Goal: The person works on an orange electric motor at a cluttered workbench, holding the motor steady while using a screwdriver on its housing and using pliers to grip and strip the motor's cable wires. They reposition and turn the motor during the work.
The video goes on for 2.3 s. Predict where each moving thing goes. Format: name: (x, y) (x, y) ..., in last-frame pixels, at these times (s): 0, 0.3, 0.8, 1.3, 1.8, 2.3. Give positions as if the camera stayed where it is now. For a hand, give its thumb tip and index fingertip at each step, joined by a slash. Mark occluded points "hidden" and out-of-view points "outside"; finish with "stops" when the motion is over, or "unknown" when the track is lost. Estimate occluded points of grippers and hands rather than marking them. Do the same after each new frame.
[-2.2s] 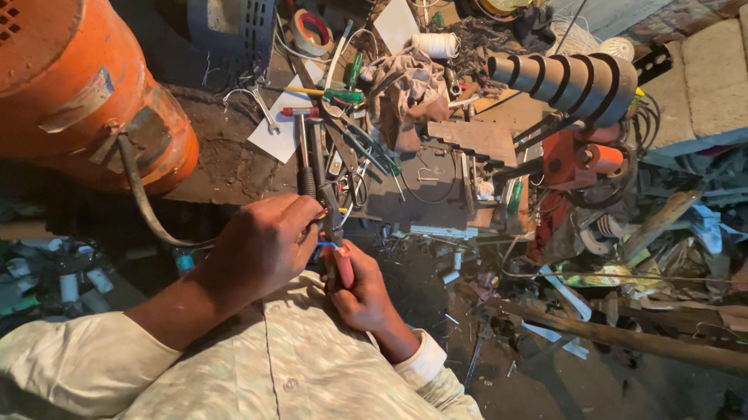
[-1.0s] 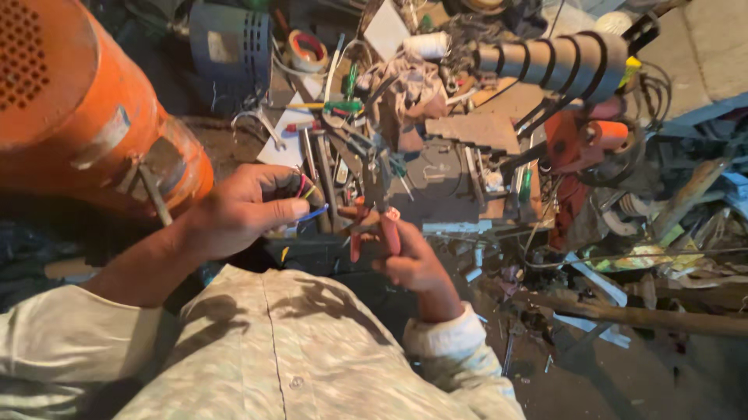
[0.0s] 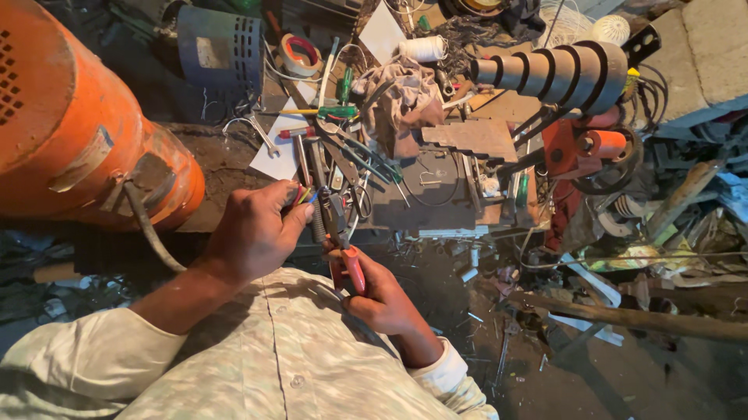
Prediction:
red-handled pliers: (344, 245) (341, 244) (341, 243) (339, 237) (351, 269) (404, 199)
grey motor cable with coloured wires: (158, 247) (158, 254) (161, 258) (158, 260) (166, 255) (163, 265)
left hand: (308, 205)/(304, 194) (309, 212)/(305, 207) (316, 232)/(312, 220) (317, 227)/(313, 217) (319, 274)/(309, 273) (327, 269)/(321, 221)
right hand: (353, 305)/(330, 251) (352, 301)/(326, 254) (347, 290)/(326, 262) (346, 279)/(329, 254) (381, 316)/(346, 295) (402, 227)/(398, 201)

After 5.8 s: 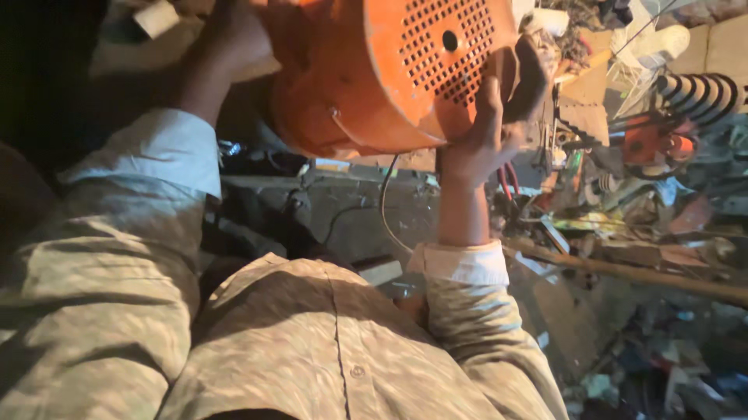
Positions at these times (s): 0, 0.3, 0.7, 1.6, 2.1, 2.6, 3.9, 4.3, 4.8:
orange electric motor: (392, 70) (393, 61) (408, 53) (390, 60) (366, 71) outside (320, 1) outside outside
right hand: (499, 89)/(525, 54) (520, 86)/(519, 43) (503, 77)/(467, 64) (456, 122)/(485, 88) (468, 116)/(479, 47) outside outside outside outside

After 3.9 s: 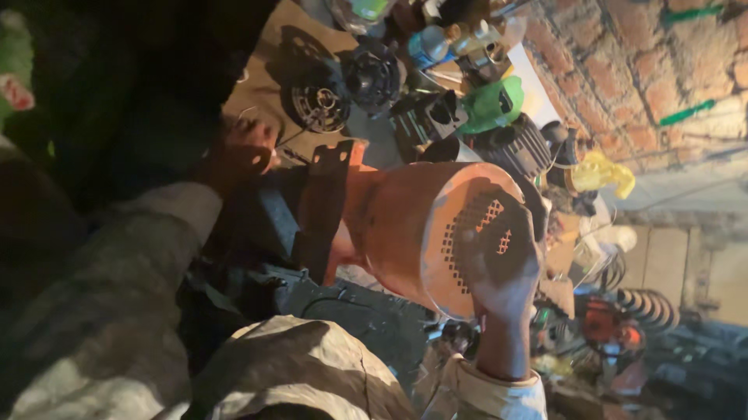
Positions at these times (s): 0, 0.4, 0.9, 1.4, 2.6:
orange electric motor: (415, 233) (416, 231) (417, 225) (423, 234) (377, 205)
left hand: (289, 156)/(280, 131) (336, 106)/(338, 95) (319, 133)/(316, 73) unknown
right hand: (469, 228)/(487, 201) (467, 232)/(487, 212) (460, 238)/(486, 211) (458, 237)/(495, 208) (438, 225)/(486, 191)

